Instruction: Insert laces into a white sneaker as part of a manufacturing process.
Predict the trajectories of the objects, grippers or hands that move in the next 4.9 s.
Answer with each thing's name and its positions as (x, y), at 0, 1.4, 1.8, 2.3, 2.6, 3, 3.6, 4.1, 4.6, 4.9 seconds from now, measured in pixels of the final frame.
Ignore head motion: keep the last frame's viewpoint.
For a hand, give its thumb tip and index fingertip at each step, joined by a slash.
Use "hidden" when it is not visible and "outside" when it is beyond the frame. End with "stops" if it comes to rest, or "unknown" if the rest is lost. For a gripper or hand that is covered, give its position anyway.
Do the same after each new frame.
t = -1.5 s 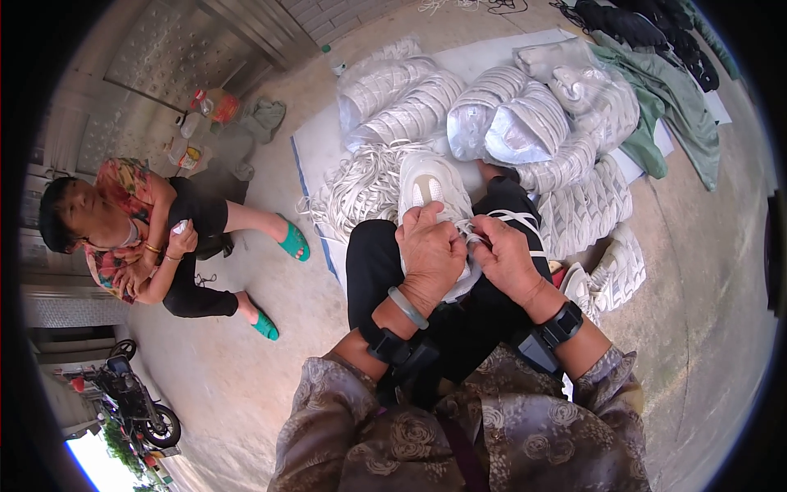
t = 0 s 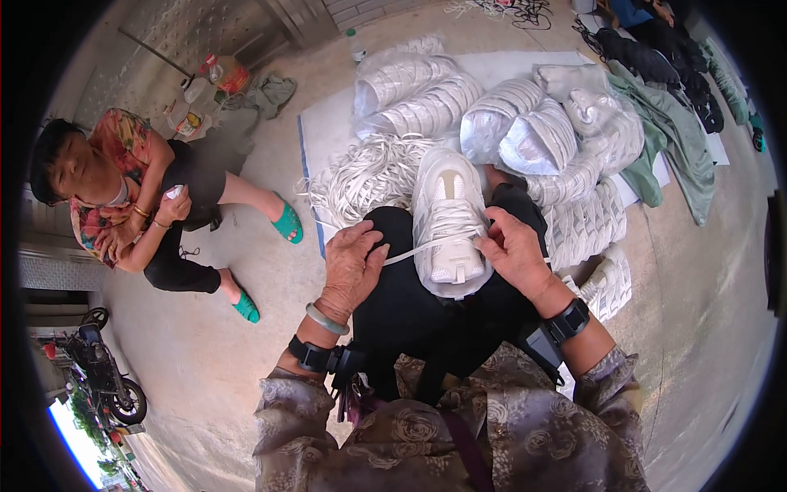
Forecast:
flat white shoelace: (448, 232) (451, 234) (451, 235) (465, 232) (490, 231) (479, 230) (458, 227) (453, 224) stops
left hand: (380, 253)/(377, 239) (405, 270)/(399, 275) (407, 290)/(402, 290) (417, 238)/(418, 225) (416, 244)/(417, 237) (422, 251)/(422, 241) (441, 258)/(441, 243) (437, 255)/(444, 239) stops
right hand: (481, 239)/(486, 218) (480, 219)/(475, 230) (472, 209)/(463, 211) (657, 118)/(633, 98) (726, 89)/(712, 70) unknown

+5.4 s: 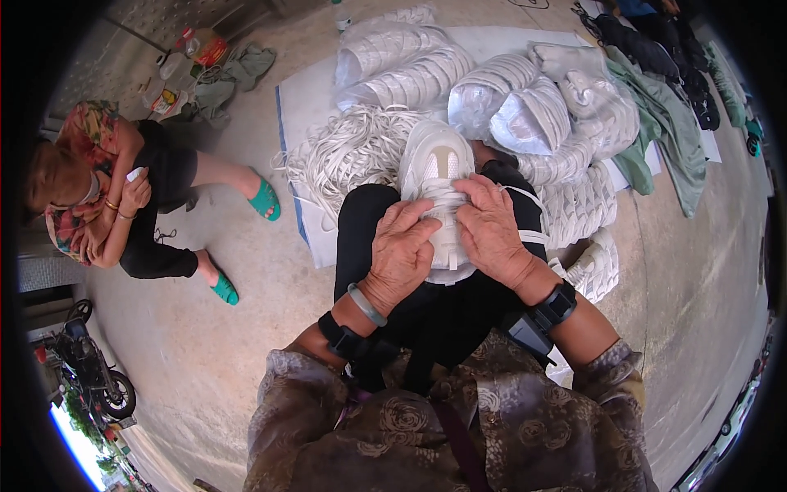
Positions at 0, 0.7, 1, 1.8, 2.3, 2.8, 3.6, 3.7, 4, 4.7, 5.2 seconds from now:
flat white shoelace: (444, 202) (448, 203) (448, 208) (450, 219) (452, 216) (449, 214) (447, 217) (448, 217) (448, 215) stops
left hand: (423, 240)/(436, 225) (421, 234)/(434, 217) (421, 234)/(434, 216) (437, 230)/(436, 223) (295, 233)/(294, 232) (393, 234)/(394, 208) (263, 266)/(261, 265) (258, 266)/(256, 264) (229, 236)/(223, 232) (287, 245)/(280, 244) (248, 243)/(243, 241)
right hand: (464, 229)/(463, 221) (469, 224)/(470, 219) (466, 225)/(465, 217) (460, 229)/(461, 223) (527, 203)/(533, 198) (529, 183)/(519, 180) (522, 232)/(529, 218) (521, 236)/(526, 222) (504, 259)/(510, 256) (482, 214)/(484, 208) (476, 223)/(483, 207)

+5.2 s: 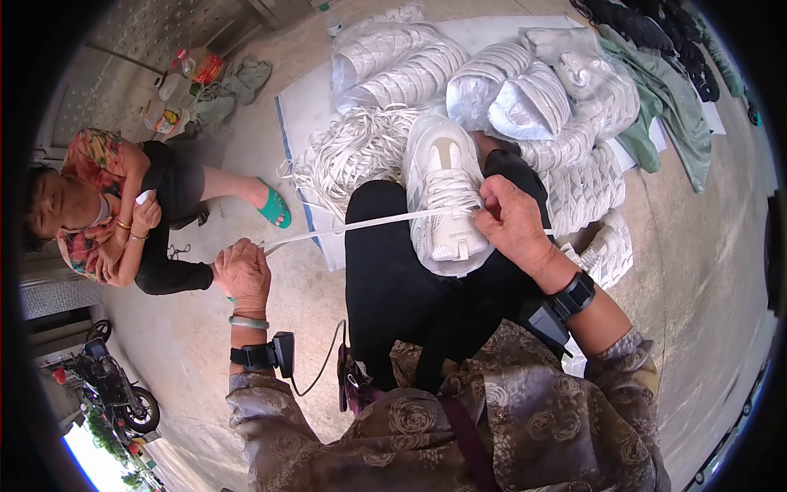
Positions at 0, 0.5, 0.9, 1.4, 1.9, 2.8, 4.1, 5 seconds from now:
left hand: (259, 250)/(254, 249) (255, 271)/(251, 269) (212, 304)/(210, 306) (356, 273)/(360, 291) (406, 206)/(413, 220) (396, 212)/(402, 213) (438, 235)/(420, 209) (419, 229)/(422, 213)
right hand: (479, 212)/(485, 196) (528, 214)/(530, 205) (665, 190)/(664, 181) (533, 234)/(531, 248) (489, 194)/(482, 191) (477, 205)/(489, 197) (495, 202)/(496, 203) (446, 227)/(446, 220)

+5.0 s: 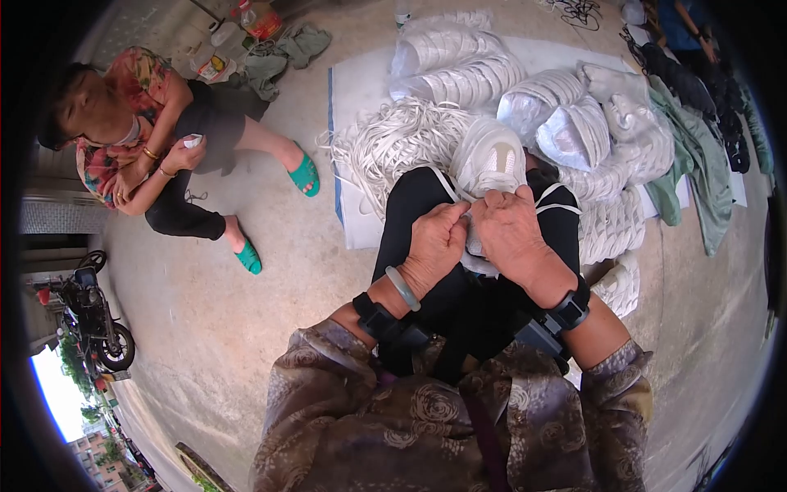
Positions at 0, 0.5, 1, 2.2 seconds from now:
flat white shoelace: (480, 202) (500, 208) (499, 209) (523, 214)
left hand: (461, 221)/(467, 207) (465, 226)/(463, 203) (464, 193)/(465, 190) (511, 228)/(512, 216)
right hand: (487, 225)/(488, 219) (620, 294)/(622, 296) (551, 248)/(553, 229) (526, 239)/(525, 216)

